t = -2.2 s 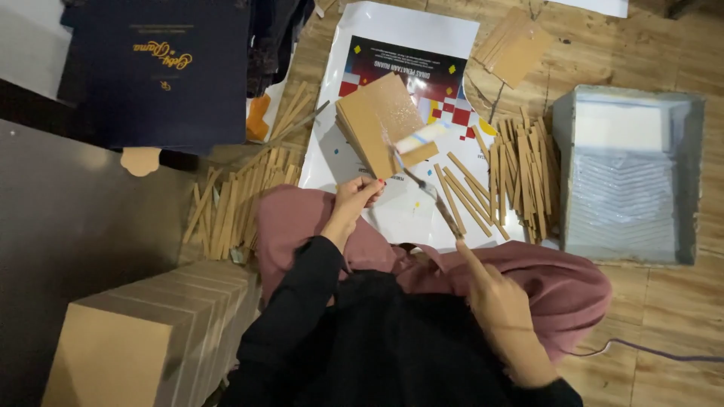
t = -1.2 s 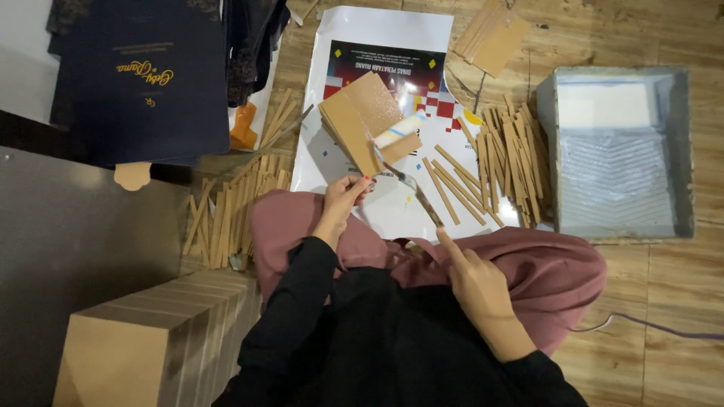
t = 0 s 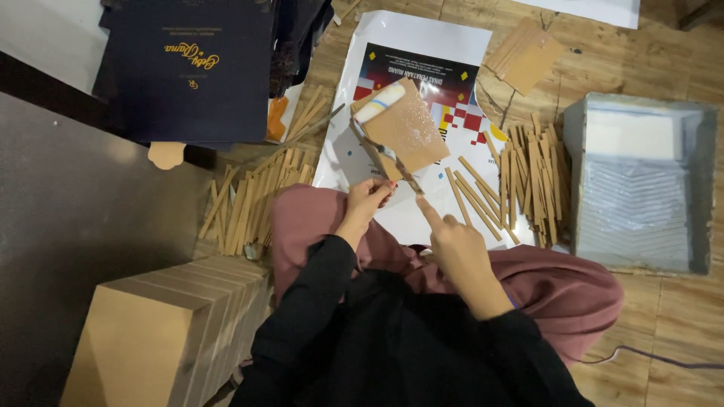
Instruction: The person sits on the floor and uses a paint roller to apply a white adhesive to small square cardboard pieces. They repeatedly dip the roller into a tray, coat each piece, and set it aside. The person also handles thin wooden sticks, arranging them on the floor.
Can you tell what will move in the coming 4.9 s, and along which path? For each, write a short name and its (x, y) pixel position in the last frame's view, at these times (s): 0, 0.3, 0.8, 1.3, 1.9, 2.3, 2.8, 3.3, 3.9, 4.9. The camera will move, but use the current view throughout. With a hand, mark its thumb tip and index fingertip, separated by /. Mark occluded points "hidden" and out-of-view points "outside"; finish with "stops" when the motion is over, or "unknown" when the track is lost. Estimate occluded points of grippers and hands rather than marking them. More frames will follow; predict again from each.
paint roller with blue handle: (409, 181) (406, 175) (436, 234) (492, 273) (634, 251) outside (682, 270) (662, 273) outside outside
left hand: (393, 186)/(392, 187) (392, 187)/(391, 186) (333, 169)/(337, 166) (353, 53)/(357, 81) (577, 188)/(609, 163) (378, 164)/(380, 165) (352, 180)/(351, 192) (533, 23)/outside (418, 264)/(412, 260) (409, 220)/(407, 224)
right hand: (440, 234)/(422, 200) (433, 220)/(413, 189) (478, 298)/(452, 265) (487, 324)/(475, 287) (525, 271)/(542, 235) (685, 248)/(695, 235) (649, 297)/(657, 288) (638, 308)/(651, 299) (510, 214)/(514, 203) unknown

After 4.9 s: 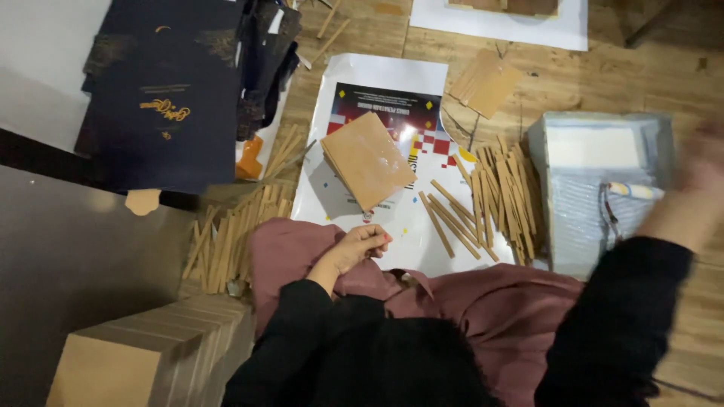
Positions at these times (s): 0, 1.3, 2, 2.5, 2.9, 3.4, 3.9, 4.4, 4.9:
left hand: (387, 238)/(386, 242) (370, 223)/(349, 202) (371, 221)/(359, 202) (373, 219)/(359, 202) (371, 223)/(356, 204) (370, 219)/(355, 201) (372, 217)/(356, 200) (357, 217)/(350, 204) (351, 216)/(349, 208)

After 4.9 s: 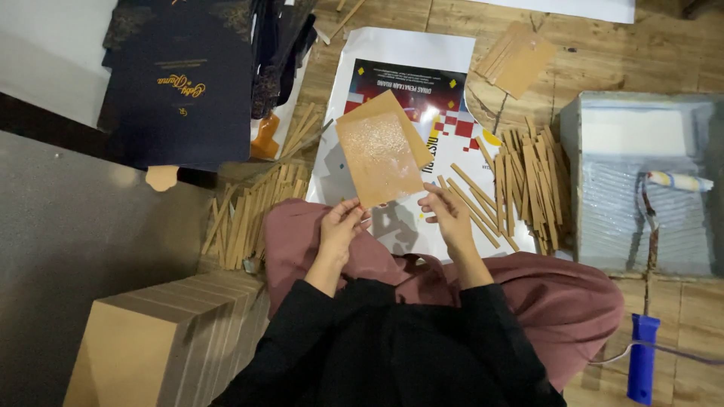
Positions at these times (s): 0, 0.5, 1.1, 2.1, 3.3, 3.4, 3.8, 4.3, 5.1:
glue-coated cardboard piece: (380, 156) (388, 92) (432, 18) (432, 43) stops
left hand: (361, 210)/(360, 201) (359, 149)/(358, 141) (402, 62)/(401, 54) outside (358, 198)/(353, 200) (359, 198)/(354, 199) (344, 149)/(340, 159) (506, 49)/(512, 21) (318, 147)/(315, 150)
right hand: (431, 194)/(426, 185) (456, 191)/(444, 186) (414, 196)/(405, 195) (418, 198)/(410, 197) (403, 219)/(407, 210) stops

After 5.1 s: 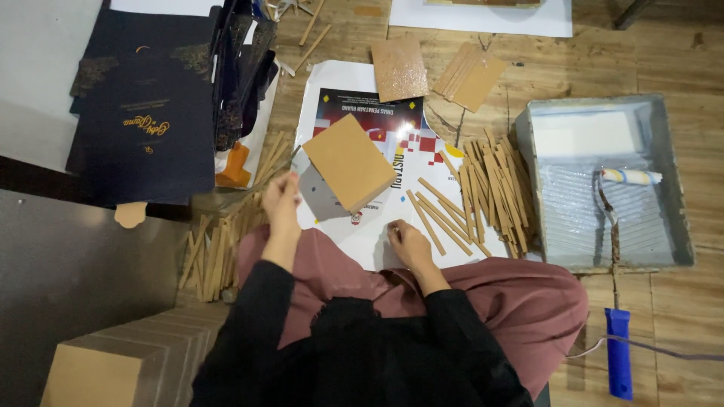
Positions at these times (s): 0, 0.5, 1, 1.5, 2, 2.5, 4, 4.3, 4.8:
paint roller with blue handle: (615, 246) (615, 246) (615, 246) (615, 246) (615, 246) (608, 245) (600, 253) stops
small stack of cardboard squares: (348, 163) (348, 163) (348, 163) (348, 163) (348, 163) (348, 163) (324, 176) stops
left hand: (296, 174)/(294, 176) (340, 208)/(333, 206) (344, 210)/(339, 209) (346, 209)/(345, 218) (349, 212)/(347, 220) (336, 204)/(334, 220) (327, 233)/(297, 207) (329, 232)/(299, 206) (327, 234)/(305, 212)
right hand: (390, 234)/(391, 227) (392, 225)/(398, 225) (396, 224)/(395, 225) (394, 223)/(397, 222) (596, 206)/(609, 201) (611, 302)/(623, 315) (357, 222)/(376, 186) stops

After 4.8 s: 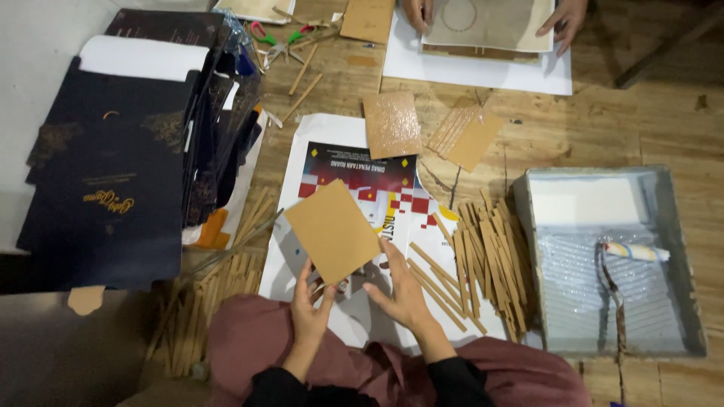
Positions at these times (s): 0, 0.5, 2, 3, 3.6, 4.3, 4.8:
paint roller with blue handle: (621, 326) (621, 326) (611, 279) (392, 305) (371, 285) (369, 254) (401, 314)
small stack of cardboard squares: (334, 232) (337, 220) (352, 205) stops
left hand: (331, 286)/(308, 260) (333, 283)/(316, 262) (347, 259)/(345, 261) (351, 254)/(349, 257) stops
right hand: (366, 284)/(382, 238) (490, 262)/(521, 241) (632, 336)/(622, 294) (444, 356)/(423, 312) (417, 344)/(403, 290) (426, 310)/(405, 270) (457, 400)/(443, 340)

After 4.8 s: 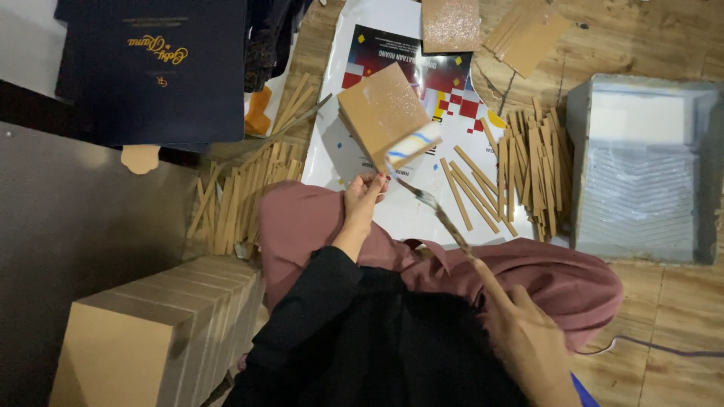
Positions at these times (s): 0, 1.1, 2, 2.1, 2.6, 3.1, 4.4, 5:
paint roller with blue handle: (451, 230) (388, 170) (400, 201) (384, 180) (450, 258) (424, 185) (657, 231) (650, 243)
left hand: (382, 176)/(378, 180) (350, 178)/(332, 166) (271, 175)/(288, 148) (271, 175)/(288, 147) (272, 175)/(290, 148) (276, 174)/(292, 148) (378, 181)/(367, 164) (379, 181)/(366, 164)
right hand: (488, 315)/(479, 261) (432, 232)/(414, 192) (428, 259)/(424, 221) (433, 237)/(412, 198) (485, 350)/(484, 291) (465, 246)/(450, 204) (642, 276)/(638, 278) (554, 189)/(554, 173)

